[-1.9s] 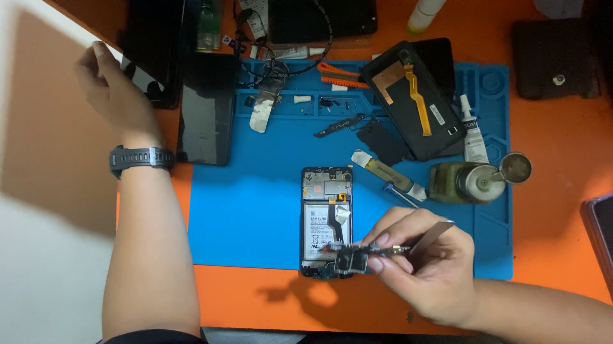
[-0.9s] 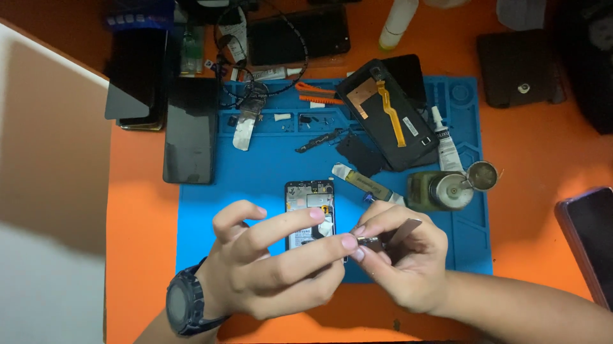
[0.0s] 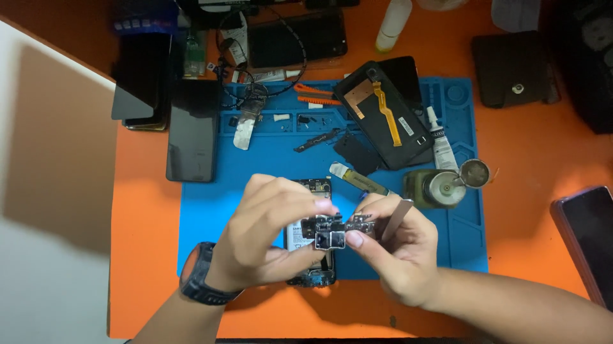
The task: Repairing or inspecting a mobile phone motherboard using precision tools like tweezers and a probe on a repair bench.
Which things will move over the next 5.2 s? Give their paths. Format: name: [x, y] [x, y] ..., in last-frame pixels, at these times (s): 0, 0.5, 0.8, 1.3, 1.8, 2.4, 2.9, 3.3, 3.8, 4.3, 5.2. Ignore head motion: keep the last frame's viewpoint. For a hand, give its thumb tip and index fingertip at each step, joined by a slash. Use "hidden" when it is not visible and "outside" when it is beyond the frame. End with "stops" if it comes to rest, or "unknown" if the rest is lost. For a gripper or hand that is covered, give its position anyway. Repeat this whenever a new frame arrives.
blue phone motherboard: [339, 228] [342, 218] [294, 188] [308, 198] [314, 203] [321, 215] [331, 248] [341, 260] stops
metal tweezers: [395, 222] [397, 216] [418, 254] [544, 197] [535, 184] [536, 181] [536, 182] [428, 272] [425, 261] [426, 257] [428, 257]
left hand: [332, 246]/[326, 207] [349, 239]/[344, 215] [304, 206]/[291, 191] [313, 213]/[309, 198] [314, 220]/[313, 194] [318, 232]/[318, 194] [321, 261]/[331, 213] [334, 277]/[349, 230] [334, 278]/[348, 230] [334, 276]/[348, 231] [336, 271]/[345, 224]
right hand: [350, 236]/[359, 227] [358, 231]/[370, 212] [429, 247]/[377, 260] [518, 196]/[537, 189] [507, 186]/[527, 185] [510, 177]/[524, 180] [510, 176]/[528, 181] [414, 280]/[420, 273] [410, 263]/[419, 263] [411, 261]/[419, 259] [411, 258]/[417, 258]

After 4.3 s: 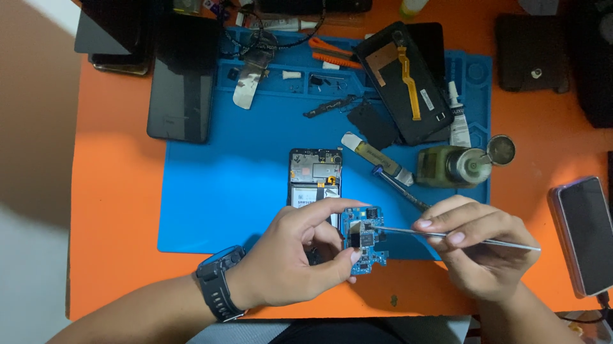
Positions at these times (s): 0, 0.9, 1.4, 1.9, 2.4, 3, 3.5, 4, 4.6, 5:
blue phone motherboard: [363, 240] [361, 236] [339, 193] [333, 189] [336, 193] [360, 227] [360, 227] [360, 226] [355, 212] [341, 195]
metal tweezers: [456, 238] [456, 238] [574, 181] [558, 178] [571, 179] [438, 232] [444, 231] [452, 229] [425, 205] [569, 209]
left hand: [358, 256]/[371, 207] [358, 250]/[363, 200] [334, 210]/[341, 163] [333, 205]/[337, 163] [335, 209]/[339, 168] [354, 246]/[365, 196] [354, 246]/[364, 195] [352, 245]/[363, 195] [355, 237]/[356, 193] [344, 216]/[341, 175]
right hand: [437, 242]/[450, 240] [435, 239]/[446, 239] [560, 179]/[593, 188] [527, 178]/[550, 181] [541, 179]/[570, 177] [419, 240]/[430, 234] [427, 238]/[436, 233] [432, 234]/[440, 233] [376, 230]/[395, 186] [583, 209]/[563, 203]

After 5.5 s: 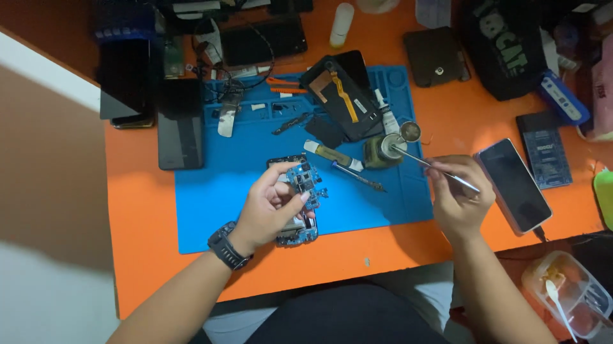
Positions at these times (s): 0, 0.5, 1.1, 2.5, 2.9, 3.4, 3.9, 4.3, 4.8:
blue phone motherboard: [306, 183] [308, 188] [316, 196] [315, 197] stops
metal tweezers: [437, 168] [438, 164] [367, 201] [364, 199] stops
left hand: [305, 198]/[303, 162] [310, 200]/[307, 165] [312, 209]/[317, 174] stops
right hand: [430, 163]/[431, 164] [433, 160]/[433, 160] [361, 205]/[365, 201] stops

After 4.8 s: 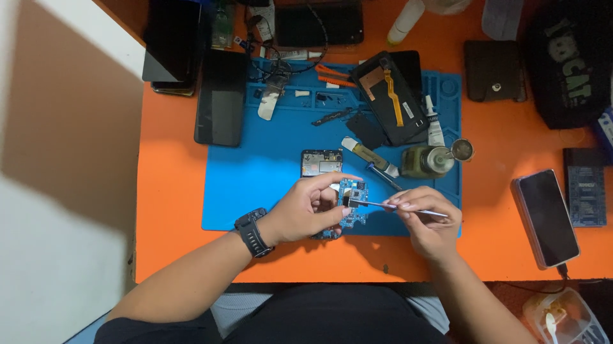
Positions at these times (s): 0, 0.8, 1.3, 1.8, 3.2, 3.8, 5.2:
blue phone motherboard: [354, 203] [352, 200] [351, 199] [345, 192] [352, 201] stops
metal tweezers: [398, 207] [400, 208] [398, 209] [493, 188] [414, 213] [403, 208] [403, 208]
left hand: [348, 213]/[361, 176] [347, 209]/[358, 174] [347, 208]/[359, 172] [342, 201]/[350, 169] [345, 212]/[359, 176] stops
right hand: [394, 209]/[400, 210] [396, 208]/[402, 210] [394, 210]/[400, 211] [492, 189]/[495, 186] [405, 215]/[411, 220] [399, 210]/[404, 213] [400, 211]/[404, 213]

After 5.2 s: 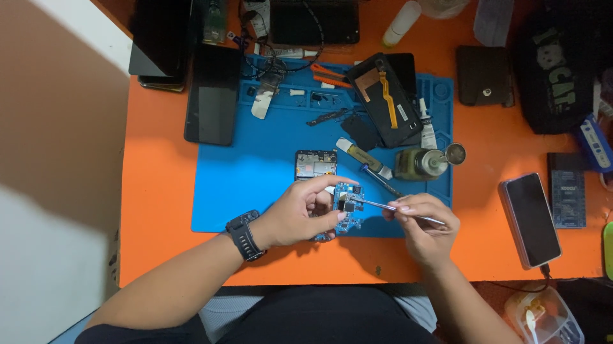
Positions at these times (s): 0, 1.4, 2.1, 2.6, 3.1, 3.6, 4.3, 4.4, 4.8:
blue phone motherboard: [349, 206] [349, 207] [342, 187] [338, 192] [340, 199] [339, 202] [347, 190] [349, 190] [341, 179]
metal tweezers: [397, 210] [404, 213] [372, 181] [382, 185] [383, 209] [379, 211] [377, 182] [377, 181] [373, 184]
left hand: [342, 217]/[356, 182] [341, 217]/[354, 181] [341, 205]/[336, 170] [340, 211]/[333, 176] [337, 210]/[340, 179] [339, 211]/[345, 184] [347, 207]/[349, 179] [348, 208]/[350, 179] [343, 194]/[336, 169]
right hand: [394, 213]/[399, 214] [397, 215]/[405, 216] [330, 204]/[360, 154] [358, 216]/[363, 169] [366, 217]/[376, 184] [365, 224]/[372, 190] [351, 194]/[349, 175] [353, 193]/[348, 177] [347, 194]/[348, 175]

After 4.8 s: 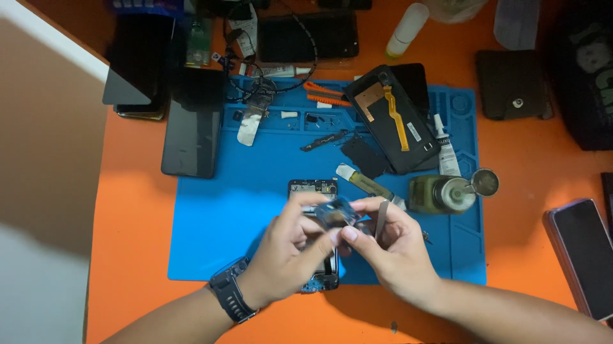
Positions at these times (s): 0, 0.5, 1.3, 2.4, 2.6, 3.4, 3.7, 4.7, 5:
blue phone motherboard: [340, 216] [340, 233] [340, 230] [342, 225] [343, 224] [342, 225] [342, 228] [353, 228] [351, 229]
metal tweezers: [381, 222] [375, 235] [377, 230] [380, 226] [382, 225] [386, 230] [385, 230] [390, 222] [385, 227]
left hand: [341, 238]/[334, 204] [333, 231]/[337, 224] [333, 232]/[336, 219] [317, 213]/[328, 204] [315, 211]/[327, 202] [330, 224]/[334, 206] [332, 229]/[333, 215] [344, 244]/[344, 212] [344, 243]/[343, 217]
right hand: [349, 234]/[350, 210] [339, 243]/[345, 233] [341, 240]/[346, 231] [348, 239]/[350, 213] [351, 236]/[353, 207] [351, 238]/[358, 202] [349, 242]/[355, 211] [355, 236]/[358, 224] [354, 235]/[356, 222]

